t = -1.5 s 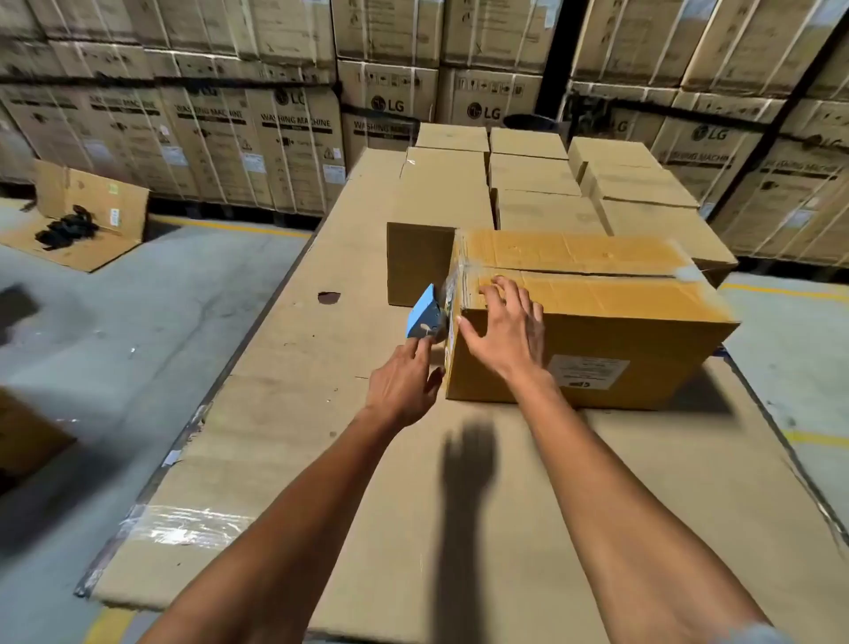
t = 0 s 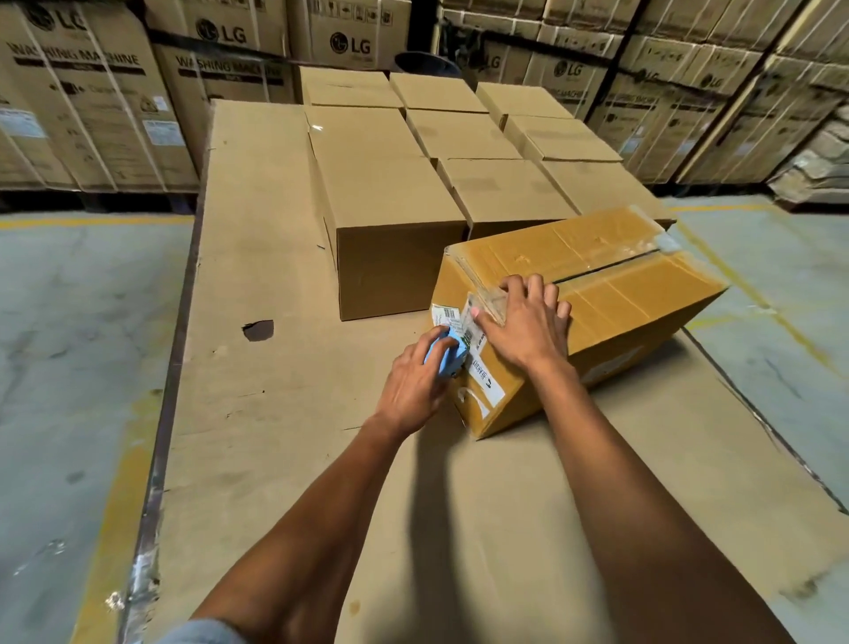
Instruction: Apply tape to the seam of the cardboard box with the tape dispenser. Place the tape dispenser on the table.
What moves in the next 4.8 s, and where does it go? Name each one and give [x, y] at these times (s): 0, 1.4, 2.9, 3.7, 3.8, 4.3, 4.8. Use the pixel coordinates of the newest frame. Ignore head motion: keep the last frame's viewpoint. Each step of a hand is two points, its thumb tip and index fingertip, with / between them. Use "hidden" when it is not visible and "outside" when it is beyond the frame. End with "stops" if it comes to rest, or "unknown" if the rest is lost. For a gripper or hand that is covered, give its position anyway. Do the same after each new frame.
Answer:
blue tape dispenser with tape roll: [450, 355] [443, 354] [441, 344] [432, 349] [433, 350] [441, 362] [446, 337]
left hand: [448, 388]/[452, 344] [446, 389]/[457, 336] [439, 375]/[447, 328] [417, 320]/[425, 307] [417, 319]/[422, 310] [426, 304]/[429, 294] [457, 350]/[440, 291]
right hand: [475, 307]/[505, 286] [464, 344]/[501, 283] [467, 345]/[501, 280] [463, 329]/[454, 274] [458, 319]/[453, 283] [460, 317]/[450, 316] [469, 303]/[462, 310]

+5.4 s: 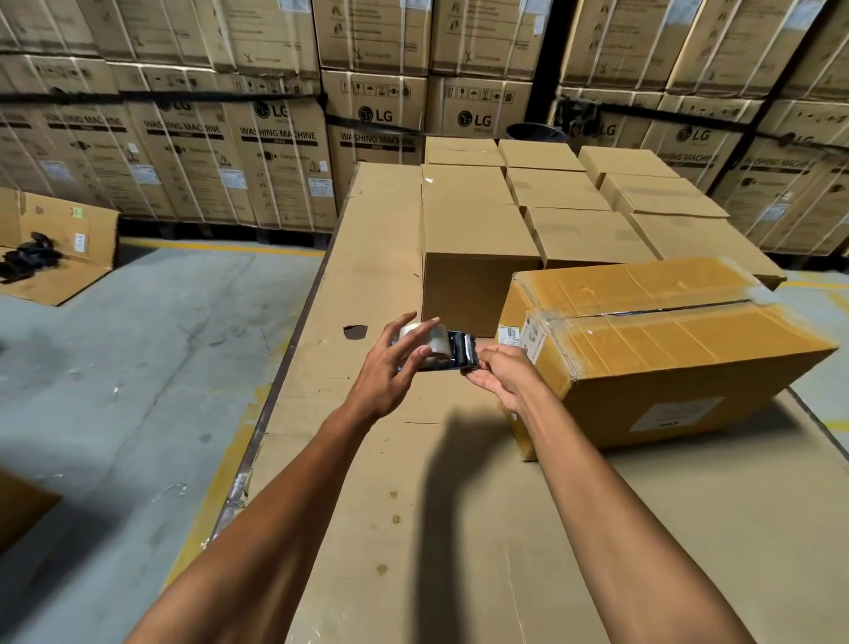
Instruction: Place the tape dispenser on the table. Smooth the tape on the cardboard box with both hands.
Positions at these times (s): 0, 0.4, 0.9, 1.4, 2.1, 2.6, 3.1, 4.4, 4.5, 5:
blue tape dispenser with tape roll: [440, 347] [428, 371] [417, 408] [421, 409] [414, 408] stops
left hand: [426, 345]/[437, 321] [413, 363]/[424, 345] [407, 396]/[419, 385] [404, 402]/[418, 383] [541, 349]/[530, 317] [551, 349]/[532, 330] [547, 333]/[533, 315] [528, 352]/[523, 336] [525, 347]/[518, 337] [541, 313]/[524, 324]
right hand: [478, 358]/[472, 355] [452, 378]/[459, 378] [441, 415]/[445, 413] [451, 414]/[450, 416] [552, 314]/[541, 296] [557, 333]/[550, 305] [558, 333]/[548, 306] [558, 328]/[547, 306] [555, 326]/[554, 301] [553, 309]/[583, 290]

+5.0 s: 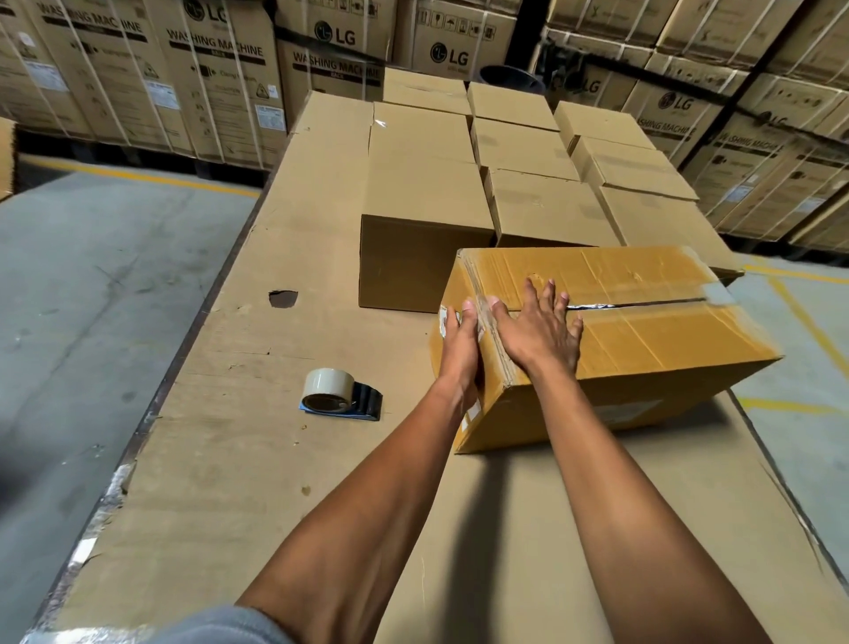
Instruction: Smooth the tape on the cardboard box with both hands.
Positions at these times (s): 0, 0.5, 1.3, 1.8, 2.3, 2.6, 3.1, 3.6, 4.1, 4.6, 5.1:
left hand: [482, 301]/[467, 308] [480, 319]/[466, 298] [489, 332]/[474, 305] [488, 333]/[470, 302] [487, 336]/[469, 317] [488, 334]/[466, 301] [489, 335]/[471, 306] [491, 349]/[480, 318] [489, 347]/[467, 324] [493, 355]/[475, 337] [494, 355]/[482, 318]
right hand: [496, 298]/[533, 277] [493, 300]/[526, 276] [502, 327]/[494, 299] [499, 327]/[490, 293] [497, 326]/[496, 295] [498, 329]/[496, 292] [499, 328]/[500, 295] [512, 341]/[504, 313] [512, 337]/[511, 305] [510, 339]/[514, 321] [511, 338]/[504, 312]

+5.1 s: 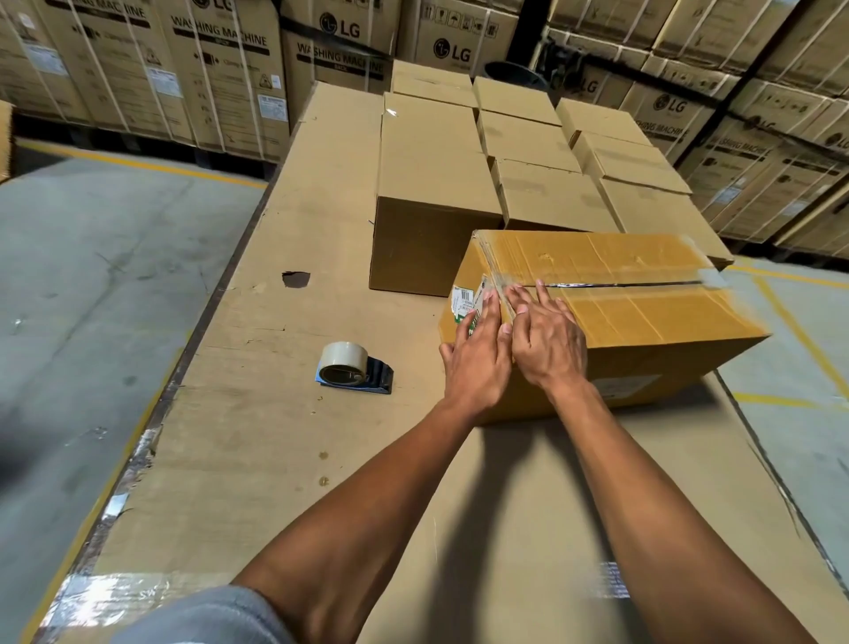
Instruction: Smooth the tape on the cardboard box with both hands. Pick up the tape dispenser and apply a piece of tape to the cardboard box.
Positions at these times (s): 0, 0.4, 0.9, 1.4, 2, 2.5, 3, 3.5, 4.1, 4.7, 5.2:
left hand: [506, 323]/[494, 291] [503, 321]/[483, 315] [506, 312]/[492, 282] [504, 285]/[486, 268] [491, 306]/[479, 298] [492, 293]/[485, 281] [499, 310]/[493, 285] [489, 316]/[480, 307] [498, 306]/[490, 290] [430, 355]/[419, 326] [354, 380]/[338, 327]
right hand: [523, 307]/[514, 287] [520, 309]/[527, 290] [510, 312]/[510, 279] [509, 306]/[500, 264] [507, 308]/[511, 271] [507, 309]/[509, 273] [522, 322]/[511, 287] [517, 320]/[525, 279] [512, 316]/[519, 282] [464, 343]/[462, 308] [392, 383]/[402, 363]

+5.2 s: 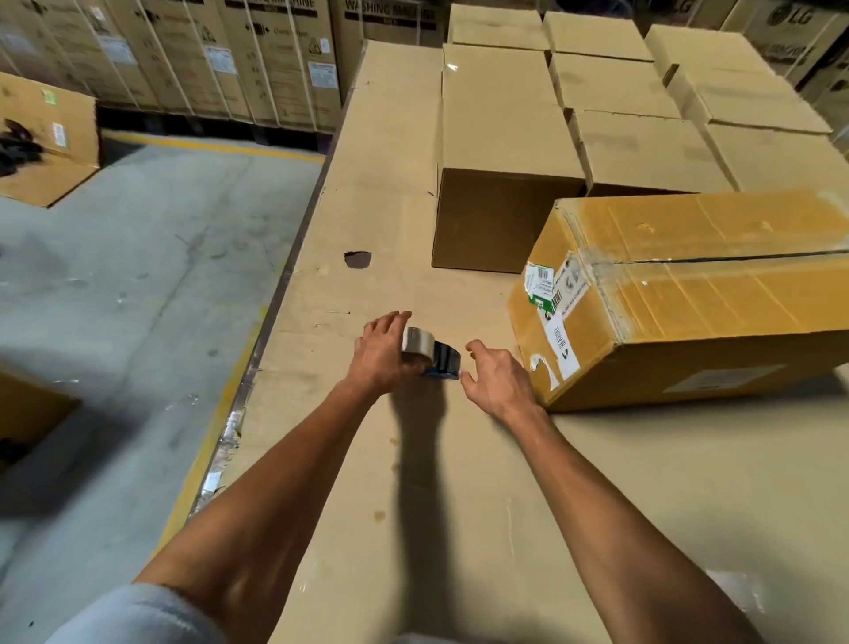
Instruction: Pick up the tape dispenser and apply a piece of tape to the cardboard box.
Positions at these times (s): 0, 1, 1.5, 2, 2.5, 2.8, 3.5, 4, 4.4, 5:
blue tape dispenser with tape roll: [427, 353] [433, 317] [443, 282] [445, 271] [448, 269] [450, 270] [448, 264] stops
left hand: [423, 368]/[404, 313] [431, 337]/[416, 266] [434, 314]/[424, 239] [433, 305]/[427, 227] [433, 303]/[426, 226] [435, 304]/[428, 226] [430, 302]/[431, 224] [428, 305]/[430, 228] [421, 297]/[443, 228] [422, 300]/[432, 237]
right hand: [462, 372]/[472, 350] [457, 347]/[464, 312] [474, 307]/[495, 261] [492, 269]/[499, 258] [498, 261]/[496, 268] [508, 265]/[501, 263] [515, 264]/[500, 271] [499, 240]/[497, 268] [503, 258]/[506, 267] [512, 253]/[513, 259]

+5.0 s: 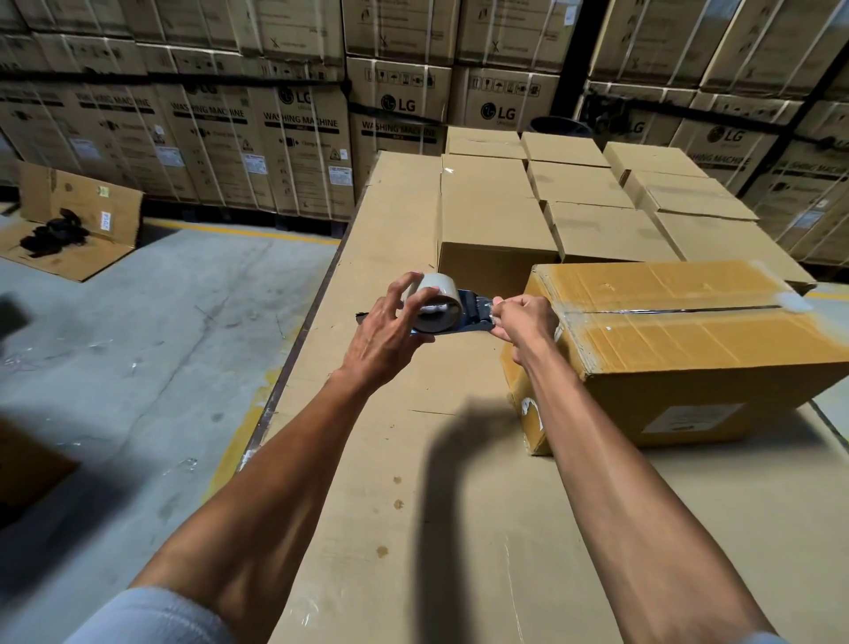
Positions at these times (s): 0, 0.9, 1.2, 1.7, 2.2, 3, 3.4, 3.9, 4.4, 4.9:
blue tape dispenser with tape roll: [444, 307] [445, 301] [446, 301] [446, 304] [436, 315] [421, 365] [423, 374] [421, 372] [411, 368] [411, 368]
yellow-brown cardboard box with labels: [678, 351] [678, 351] [678, 351] [678, 351] [678, 351] [678, 351] [678, 351] [678, 351] [678, 351] [645, 349]
left hand: [424, 340]/[432, 287] [425, 335]/[429, 278] [423, 334]/[434, 273] [425, 336]/[430, 276] [413, 349]/[421, 289] [395, 382]/[410, 333] [385, 388]/[411, 352] [385, 384]/[413, 343] [519, 360]/[523, 333] [620, 380]/[601, 346]
right hand: [497, 303]/[498, 308] [511, 308]/[507, 303] [513, 303]/[508, 304] [513, 313]/[510, 311] [517, 308]/[500, 318] [462, 365]/[458, 362] [457, 375]/[457, 369] [481, 366]/[475, 361] [555, 327]/[549, 313] [671, 392]/[698, 329]

